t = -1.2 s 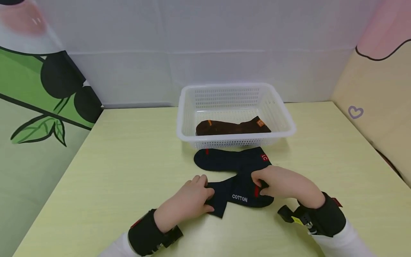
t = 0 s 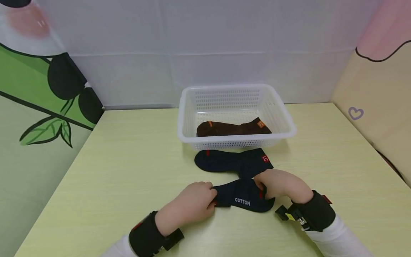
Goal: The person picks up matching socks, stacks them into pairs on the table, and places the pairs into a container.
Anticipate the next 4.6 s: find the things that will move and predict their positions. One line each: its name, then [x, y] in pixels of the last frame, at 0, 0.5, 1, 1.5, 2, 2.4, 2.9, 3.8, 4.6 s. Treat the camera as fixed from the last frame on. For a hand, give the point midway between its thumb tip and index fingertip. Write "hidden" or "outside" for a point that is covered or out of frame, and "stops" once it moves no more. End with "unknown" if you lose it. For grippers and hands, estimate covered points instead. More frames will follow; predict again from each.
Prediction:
navy sock with red marks: [239, 194] [231, 198] [231, 197] [232, 198] [229, 195] [221, 194] [222, 194] [225, 191] [234, 194]
left hand: [206, 202] [187, 193] [195, 191] [208, 198] [220, 187] [221, 187] [222, 184] [215, 178] [197, 181]
right hand: [260, 194] [263, 190] [257, 189] [249, 193] [229, 191] [217, 190] [221, 188] [220, 188] [242, 185]

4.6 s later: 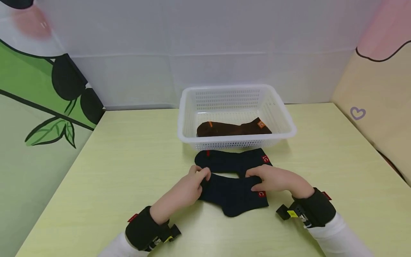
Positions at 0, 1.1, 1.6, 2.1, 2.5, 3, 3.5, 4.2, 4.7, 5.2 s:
navy sock with red marks: [234, 194] [240, 192] [240, 192] [240, 192] [240, 194] [237, 168] [237, 158] [233, 160] stops
left hand: [198, 181] [200, 189] [197, 194] [195, 186] [196, 184] [190, 159] [192, 159] [193, 167] [188, 158] [189, 159]
right hand: [242, 185] [261, 184] [256, 191] [266, 185] [264, 185] [260, 157] [261, 153] [254, 160] [256, 156] [258, 153]

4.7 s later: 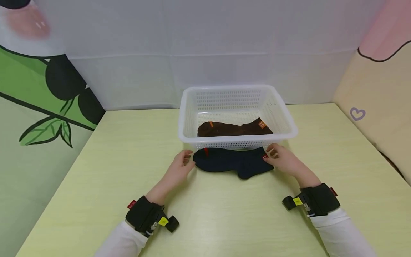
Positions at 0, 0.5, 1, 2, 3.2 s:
navy sock with red marks: [234, 160] [234, 159] [235, 162] [235, 163] [236, 169]
right hand: [257, 156] [259, 153] [259, 157] [256, 146] [255, 152]

